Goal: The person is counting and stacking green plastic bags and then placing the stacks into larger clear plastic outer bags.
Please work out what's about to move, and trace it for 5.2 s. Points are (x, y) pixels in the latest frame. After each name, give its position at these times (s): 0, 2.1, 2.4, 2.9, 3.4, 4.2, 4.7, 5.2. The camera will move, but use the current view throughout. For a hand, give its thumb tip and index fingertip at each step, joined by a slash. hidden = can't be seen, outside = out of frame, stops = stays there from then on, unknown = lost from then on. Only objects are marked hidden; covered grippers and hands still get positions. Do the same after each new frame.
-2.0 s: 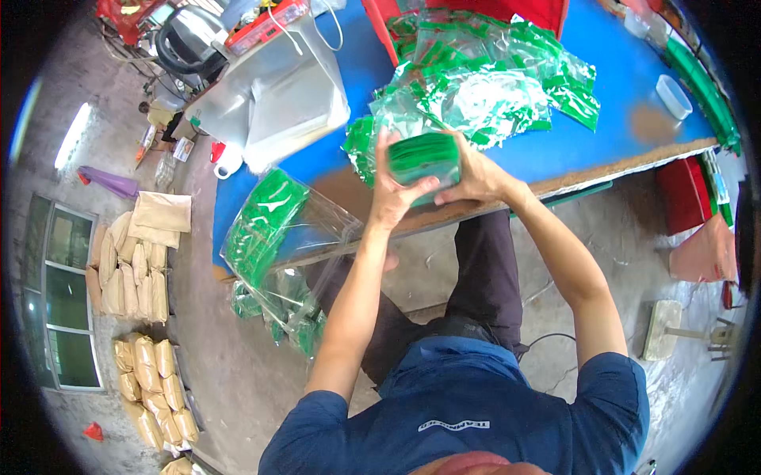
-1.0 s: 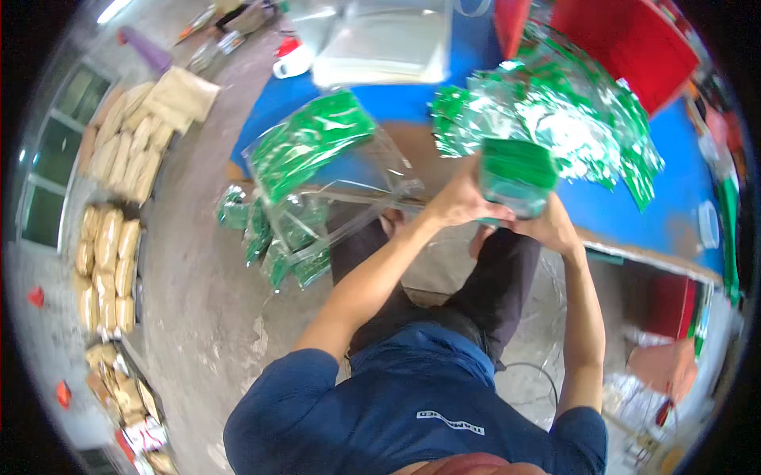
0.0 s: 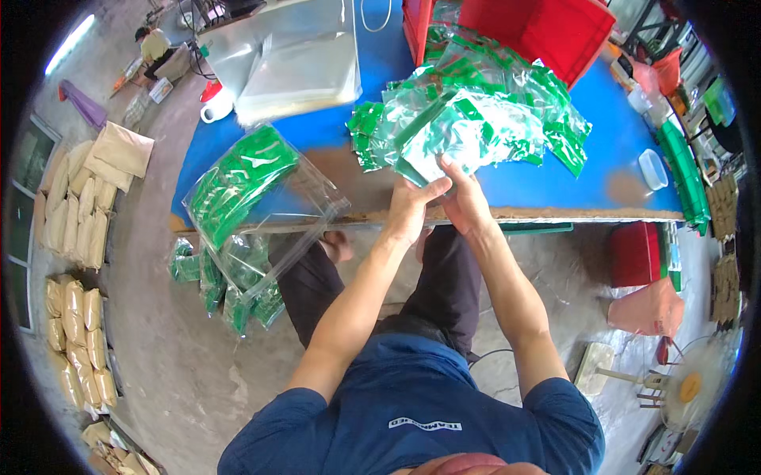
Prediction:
stack of green-topped plastic bags: (442, 139) (374, 270) (358, 238) (299, 235) (256, 225) (281, 198) hidden hidden
large clear zip bag holding green bags: (256, 198) (256, 198) (254, 193) (257, 175) (263, 169) (271, 195) (265, 186) (290, 177)
left hand: (447, 178)/(432, 145) (321, 243)/(319, 224) (264, 245)/(268, 206) (260, 193)/(259, 183) (251, 172)/(250, 163) (263, 164)/(244, 139) (246, 181)/(238, 165) (274, 181)/(254, 156)
right hand: (446, 158)/(440, 147) (361, 284)/(355, 246) (370, 222)/(359, 220) (294, 216)/(289, 219) (240, 172)/(232, 185) (294, 154)/(274, 166) (284, 139)/(245, 151) (295, 150)/(287, 168)

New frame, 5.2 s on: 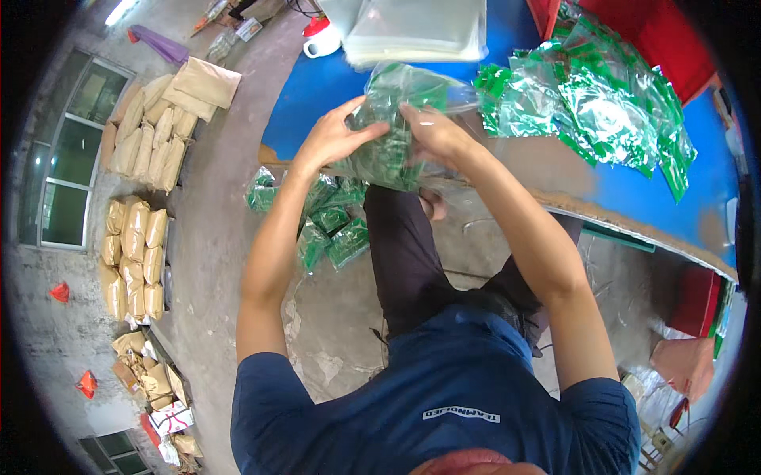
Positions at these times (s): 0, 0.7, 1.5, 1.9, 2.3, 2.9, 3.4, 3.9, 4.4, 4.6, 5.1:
large clear zip bag holding green bags: (398, 128) (405, 135) (401, 144) (408, 148) (407, 141) (390, 139) (347, 131) stops
stack of green-topped plastic bags: hidden hidden hidden hidden hidden hidden hidden (454, 185) (439, 191) (459, 192) (453, 188)
left hand: (384, 130)/(362, 102) (381, 136)/(370, 99) (378, 130)/(379, 87) (421, 136)/(420, 99) (376, 132)/(365, 92) (404, 149)/(408, 111) (451, 213)/(449, 210) (455, 205)/(454, 200) (443, 210)/(442, 203) (455, 215)/(454, 203) (452, 210)/(458, 200)
right hand: (412, 102)/(399, 120) (445, 143)/(451, 147) (410, 165)/(427, 167) (387, 215)/(378, 200) (415, 187)/(402, 191) (473, 145)/(471, 138) (473, 116)/(506, 92) (489, 204)/(483, 170) (491, 192)/(487, 164) (498, 158)/(493, 153) (484, 192)/(474, 179)

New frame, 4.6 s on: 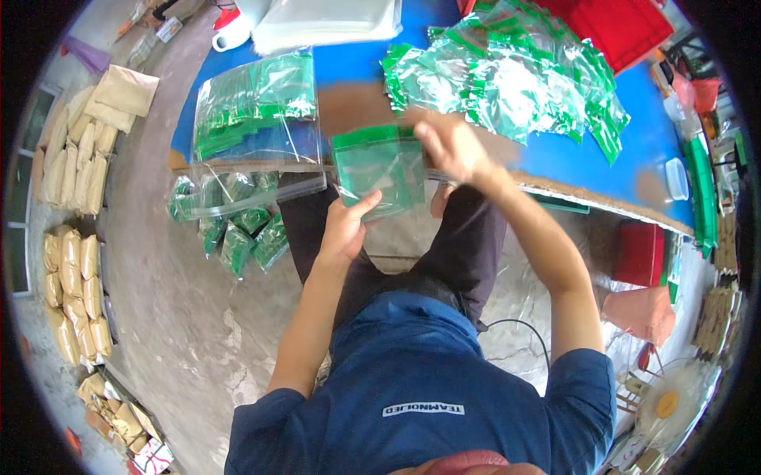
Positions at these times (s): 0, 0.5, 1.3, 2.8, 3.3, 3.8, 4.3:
left hand: (375, 195)/(374, 183) (371, 190)/(378, 180) (374, 193)/(371, 176) (376, 218)/(379, 197) (373, 208)/(372, 185) (387, 197)/(381, 180) (385, 198)/(381, 177)
right hand: (417, 131)/(412, 127) (404, 167)/(392, 155) (420, 122)/(424, 91) (425, 210)/(422, 145) (411, 144)/(410, 140) (461, 116)/(464, 118) (417, 182)/(397, 159)

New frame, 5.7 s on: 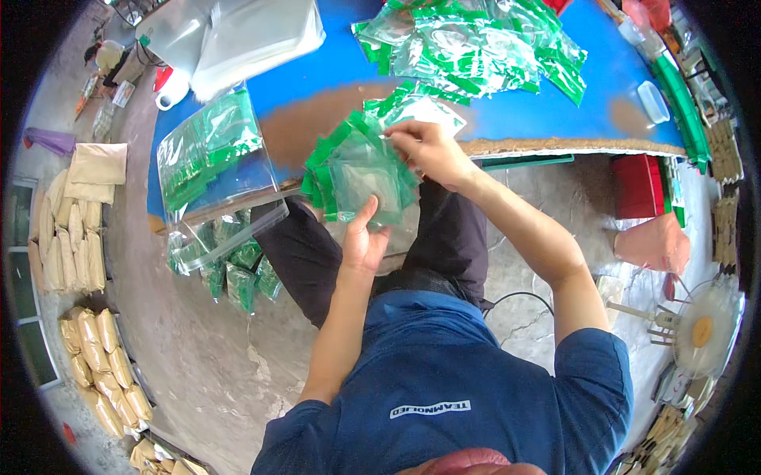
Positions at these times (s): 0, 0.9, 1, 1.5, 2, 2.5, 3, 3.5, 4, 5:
stack of green-topped plastic bags: (360, 172) (324, 204) (311, 210) (334, 112) (358, 100) (374, 98) (373, 102) (374, 118) (332, 160) (323, 191)
left hand: (372, 198)/(367, 184) (326, 243)/(322, 209) (313, 246)/(310, 210) (356, 158)/(341, 124) (364, 126)/(325, 74) (393, 136)/(336, 71) (386, 136)/(343, 84) (384, 142)/(371, 118) (353, 195)/(346, 171) (331, 214)/(327, 192)
right hand: (394, 140)/(389, 134) (395, 166)/(382, 149) (408, 133)/(398, 129) (375, 151)/(380, 87) (378, 131)/(390, 72) (388, 137)/(403, 86) (390, 136)/(402, 92) (382, 90)/(359, 51) (441, 42)/(448, 11) (371, 85)/(371, 64)

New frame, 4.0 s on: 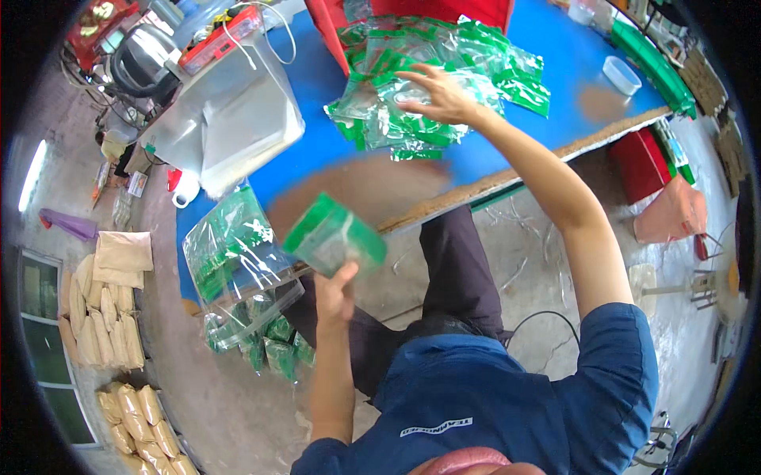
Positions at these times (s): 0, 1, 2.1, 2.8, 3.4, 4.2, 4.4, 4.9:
stack of green-topped plastic bags: (334, 237) (334, 265) (330, 266) (348, 260) (359, 258) (343, 271) (337, 266) (330, 276)
left hand: (358, 264)/(349, 244) (343, 284)/(338, 265) (342, 293)/(338, 272) (359, 288)/(352, 268) (366, 289)/(363, 268) (354, 299)/(352, 276) (353, 290)/(348, 270) (341, 296)/(341, 273)
right hand: (400, 107)/(399, 74) (351, 164)/(347, 145) (403, 199)/(386, 189) (377, 198)/(372, 177) (386, 137)/(397, 99) (384, 230)/(370, 202) (372, 232)/(366, 226) (392, 212)/(366, 205)

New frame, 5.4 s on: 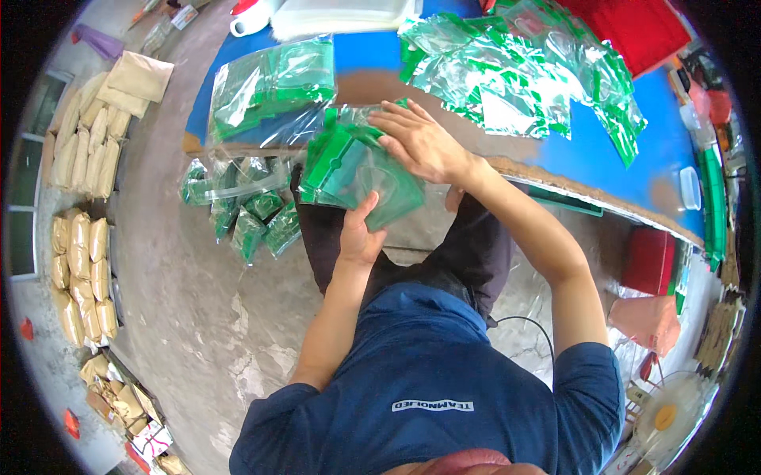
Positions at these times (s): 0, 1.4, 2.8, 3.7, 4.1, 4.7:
stack of green-topped plastic bags: (357, 172) (373, 172) (371, 178) (382, 172) (352, 176) (387, 101)
left hand: (372, 193)/(373, 174) (377, 208)/(378, 179) (365, 205)/(380, 181) (380, 200)/(382, 178) (356, 202)/(362, 179) (388, 124)/(358, 63)
right hand: (386, 141)/(374, 119) (437, 178)/(439, 159) (529, 139)/(526, 144) (422, 68)/(434, 48) (415, 162)/(405, 160) (395, 133)/(422, 74)

